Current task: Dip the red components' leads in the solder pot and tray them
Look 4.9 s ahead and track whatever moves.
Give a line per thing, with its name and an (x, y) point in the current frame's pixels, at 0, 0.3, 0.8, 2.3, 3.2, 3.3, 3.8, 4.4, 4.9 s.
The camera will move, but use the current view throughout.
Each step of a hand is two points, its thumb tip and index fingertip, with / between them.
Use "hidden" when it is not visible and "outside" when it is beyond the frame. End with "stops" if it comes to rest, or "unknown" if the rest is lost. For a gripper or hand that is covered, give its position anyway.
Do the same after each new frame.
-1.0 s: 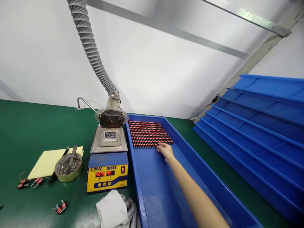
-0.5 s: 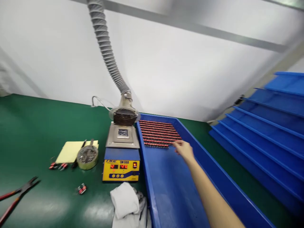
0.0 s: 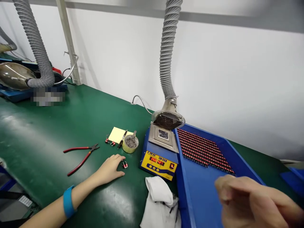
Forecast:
red and black component with wire leads: (125, 165) (127, 163) (168, 156) (165, 167) (163, 166) (163, 166) (162, 164) (152, 159) (150, 156)
left hand: (123, 172)/(127, 159) (132, 169)/(132, 166) (179, 164)/(169, 157) (176, 183)/(177, 150) (169, 178)/(171, 149) (168, 177)/(172, 149) (167, 173)/(177, 156) (167, 159)/(166, 168) (164, 155)/(164, 163)
right hand: (244, 184)/(229, 183) (157, 167)/(152, 168) (168, 161)/(172, 156) (179, 166)/(167, 157) (171, 158)/(165, 162) (173, 157)/(170, 166) (174, 157)/(171, 165) (168, 157)/(168, 162) (168, 161)/(172, 158)

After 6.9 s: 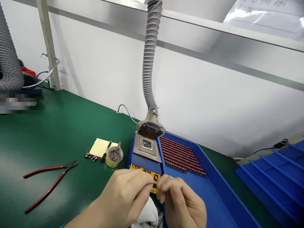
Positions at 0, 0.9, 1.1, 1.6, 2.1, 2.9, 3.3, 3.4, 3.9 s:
red and black component with wire leads: hidden hidden (136, 189) (138, 190) (135, 185) (136, 187) (139, 169) (142, 170) (133, 173)
left hand: (149, 180)/(155, 190) (149, 184)/(152, 193) (150, 180)/(154, 191) (151, 181)/(153, 193) (149, 179)/(152, 190) (152, 184)/(152, 197) (147, 176)/(149, 154) (151, 179)/(151, 156) (142, 160)/(139, 166)
right hand: (169, 181)/(160, 197) (160, 177)/(156, 199) (155, 187)/(155, 183) (157, 188)/(157, 183) (158, 186)/(157, 185) (160, 182)/(158, 187) (161, 174)/(161, 184) (154, 175)/(153, 174) (137, 174)/(138, 172)

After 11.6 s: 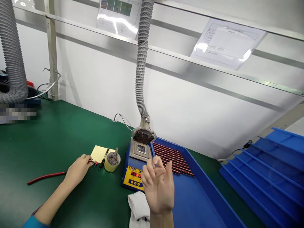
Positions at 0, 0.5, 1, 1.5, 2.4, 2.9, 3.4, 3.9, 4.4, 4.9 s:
red and black component with wire leads: (90, 161) (151, 166) (144, 164) (136, 162) (145, 174) (142, 171) (136, 167) (133, 166) stops
left hand: (93, 160)/(94, 161) (146, 170)/(159, 166) (140, 163)/(144, 149) (136, 148)/(136, 155) (150, 183)/(152, 159) (149, 176)/(149, 157) (143, 167)/(148, 165) (144, 164)/(143, 172) stops
right hand: (168, 158)/(156, 168) (155, 161)/(153, 162) (146, 162)/(148, 163) (140, 164)/(145, 164) (153, 168)/(150, 177) (148, 167)/(144, 171) stops

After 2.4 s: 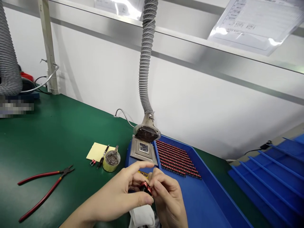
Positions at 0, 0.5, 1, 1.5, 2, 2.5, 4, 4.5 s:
red and black component with wire leads: (146, 188) (143, 181) (134, 175) (128, 170) (126, 169) (124, 169) hidden hidden
left hand: (153, 201)/(155, 167) (151, 192)/(152, 165) (145, 177)/(151, 175) (146, 174)/(145, 184) (145, 175)/(145, 185) (146, 176)/(145, 186) (142, 176)/(146, 186) (143, 177)/(147, 187)
right hand: (158, 181)/(153, 192) (150, 178)/(146, 182) (150, 177)/(146, 183) (147, 177)/(147, 181) (146, 176)/(146, 181) (147, 176)/(147, 180) (157, 179)/(154, 190) (160, 177)/(154, 194)

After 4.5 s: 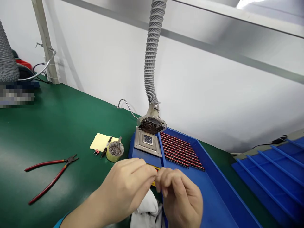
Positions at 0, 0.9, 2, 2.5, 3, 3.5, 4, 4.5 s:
red and black component with wire leads: hidden (136, 182) (139, 182) (139, 181) (140, 180) (137, 175) (145, 163) (135, 168)
left hand: (150, 173)/(154, 183) (150, 172)/(155, 184) (153, 173)/(157, 183) (152, 173)/(156, 184) (153, 175)/(156, 186) (152, 173)/(154, 181) (154, 169)/(158, 154) (133, 141)/(132, 149)
right hand: (169, 173)/(163, 190) (163, 177)/(161, 177) (158, 177)/(161, 172) (160, 177)/(158, 179) (164, 180)/(161, 182) (183, 172)/(180, 181) (151, 168)/(150, 159) (140, 169)/(142, 168)

